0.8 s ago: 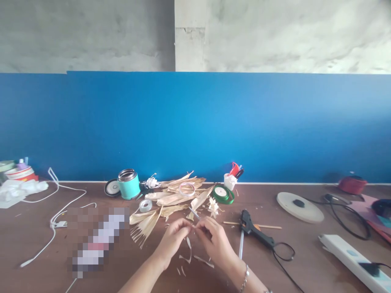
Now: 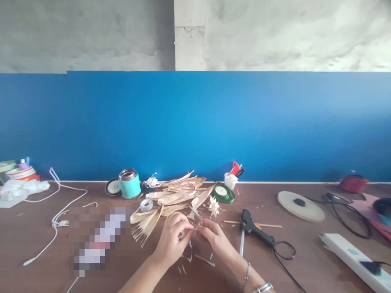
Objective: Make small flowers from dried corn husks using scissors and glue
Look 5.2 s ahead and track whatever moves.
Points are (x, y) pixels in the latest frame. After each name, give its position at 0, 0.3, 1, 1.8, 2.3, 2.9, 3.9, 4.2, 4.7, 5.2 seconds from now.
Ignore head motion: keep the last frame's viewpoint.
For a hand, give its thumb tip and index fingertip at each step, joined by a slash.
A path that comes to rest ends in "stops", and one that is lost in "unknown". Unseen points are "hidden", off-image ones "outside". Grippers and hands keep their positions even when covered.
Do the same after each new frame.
left hand: (190, 229)/(193, 232) (189, 230)/(192, 234) (188, 227)/(191, 234) (190, 228)/(193, 233) (187, 227)/(189, 234) (190, 227)/(192, 232) (188, 224)/(189, 232) (180, 232)/(188, 232) (185, 235)/(187, 243) (185, 238)/(187, 246)
right hand: (198, 229)/(199, 235) (201, 232)/(196, 235) (203, 229)/(202, 234) (201, 227)/(198, 232) (202, 228)/(200, 235) (201, 227)/(198, 230) (201, 225)/(198, 227) (202, 228)/(199, 235) (205, 228)/(198, 229) (200, 241)/(197, 246)

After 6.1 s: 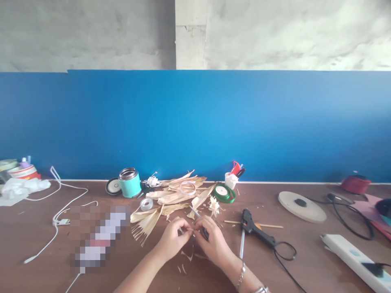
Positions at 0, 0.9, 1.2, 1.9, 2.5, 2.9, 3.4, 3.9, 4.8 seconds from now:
small corn husk petal: (192, 230) (193, 231) (194, 228) (194, 222) (194, 227) (187, 223) (194, 226) (194, 226) (197, 234)
left hand: (189, 230)/(190, 234) (188, 233)/(188, 239) (188, 231)/(188, 237) (189, 226)/(191, 226) (189, 228)/(189, 237) (183, 224)/(185, 231) (189, 227)/(192, 231) (189, 229)/(190, 234) (176, 226)/(180, 230)
right hand: (198, 230)/(197, 234) (201, 233)/(196, 235) (199, 230)/(196, 234) (201, 225)/(198, 230) (201, 229)/(200, 235) (207, 226)/(203, 225) (201, 226)/(198, 232) (200, 228)/(198, 235) (208, 225)/(202, 228)

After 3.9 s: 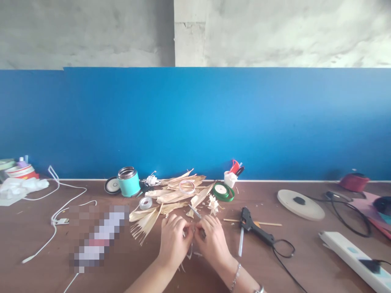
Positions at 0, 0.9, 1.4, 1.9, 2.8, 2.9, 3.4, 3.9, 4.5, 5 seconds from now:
small corn husk petal: (193, 225) (196, 232) hidden hidden hidden hidden hidden hidden hidden hidden
left hand: (188, 227)/(190, 232) (176, 224)/(179, 228) (191, 226)/(191, 225) (187, 228)/(189, 235) (189, 227)/(191, 230) (189, 227)/(191, 229) (188, 228)/(189, 235) (186, 226)/(189, 227) (188, 226)/(190, 234) (188, 225)/(190, 230)
right hand: (199, 227)/(198, 234) (207, 224)/(201, 227) (198, 229)/(193, 232) (197, 229)/(194, 232) (198, 225)/(195, 230) (198, 225)/(194, 229) (197, 227)/(195, 232) (201, 224)/(198, 230) (200, 227)/(199, 233) (197, 226)/(194, 227)

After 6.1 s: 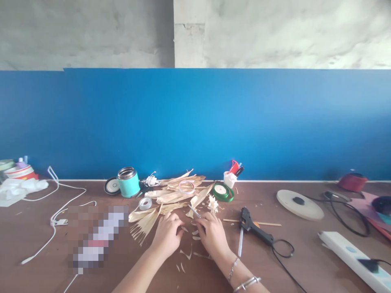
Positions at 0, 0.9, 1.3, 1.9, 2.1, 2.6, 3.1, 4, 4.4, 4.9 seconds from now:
small corn husk petal: (185, 229) (187, 229) (191, 223) (192, 225) (192, 225) (193, 225) (193, 224) (193, 221) stops
left hand: (180, 230)/(185, 227) (181, 227)/(184, 230) (182, 227)/(190, 219) (188, 225)/(190, 228) (189, 227)/(193, 227) (188, 227)/(191, 228) (189, 227)/(189, 231) (186, 222)/(187, 227) (188, 227)/(189, 233) (182, 221)/(185, 225)

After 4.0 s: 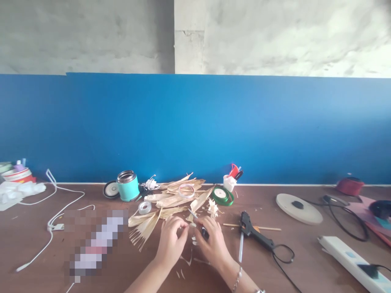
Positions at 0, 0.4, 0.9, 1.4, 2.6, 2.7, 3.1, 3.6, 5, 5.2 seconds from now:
small corn husk petal: (192, 225) (192, 229) (193, 225) (192, 225) (195, 238) (195, 238) hidden hidden hidden hidden
small corn husk petal: hidden hidden hidden hidden (179, 240) (181, 236) (189, 235) (191, 232) (192, 225) (192, 228)
left hand: (185, 226)/(187, 232) (187, 231)/(189, 238) (182, 226)/(185, 230) (182, 226)/(184, 234) (176, 238)/(177, 241) (178, 235)/(179, 238) (186, 233)/(188, 237) (188, 233)/(188, 237) (181, 224)/(184, 228) (189, 230)/(190, 235)
right hand: (199, 229)/(195, 226) (198, 230)/(196, 237) (202, 227)/(201, 234) (204, 227)/(203, 233) (207, 224)/(200, 224) (203, 226)/(197, 225) (195, 234)/(193, 239) (196, 235)/(194, 237) (201, 228)/(199, 234) (198, 230)/(196, 234)

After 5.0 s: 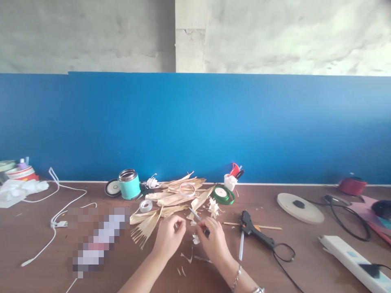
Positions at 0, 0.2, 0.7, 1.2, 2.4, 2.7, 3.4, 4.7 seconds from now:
small corn husk petal: (193, 224) (193, 226) (193, 229) (193, 223) (197, 237) (192, 235) (189, 237) (189, 237)
left hand: (182, 223)/(185, 227) (190, 229)/(191, 233) (188, 230)/(189, 237) (183, 224)/(185, 229) (194, 245)/(195, 241) (188, 233)/(190, 239) (159, 210)/(165, 204) (173, 213)/(173, 219)
right hand: (202, 226)/(200, 232) (199, 228)/(197, 233) (199, 231)/(199, 237) (201, 228)/(198, 227) (209, 230)/(199, 226) (211, 232)/(200, 228) (217, 226)/(206, 223) (214, 219)/(207, 217)

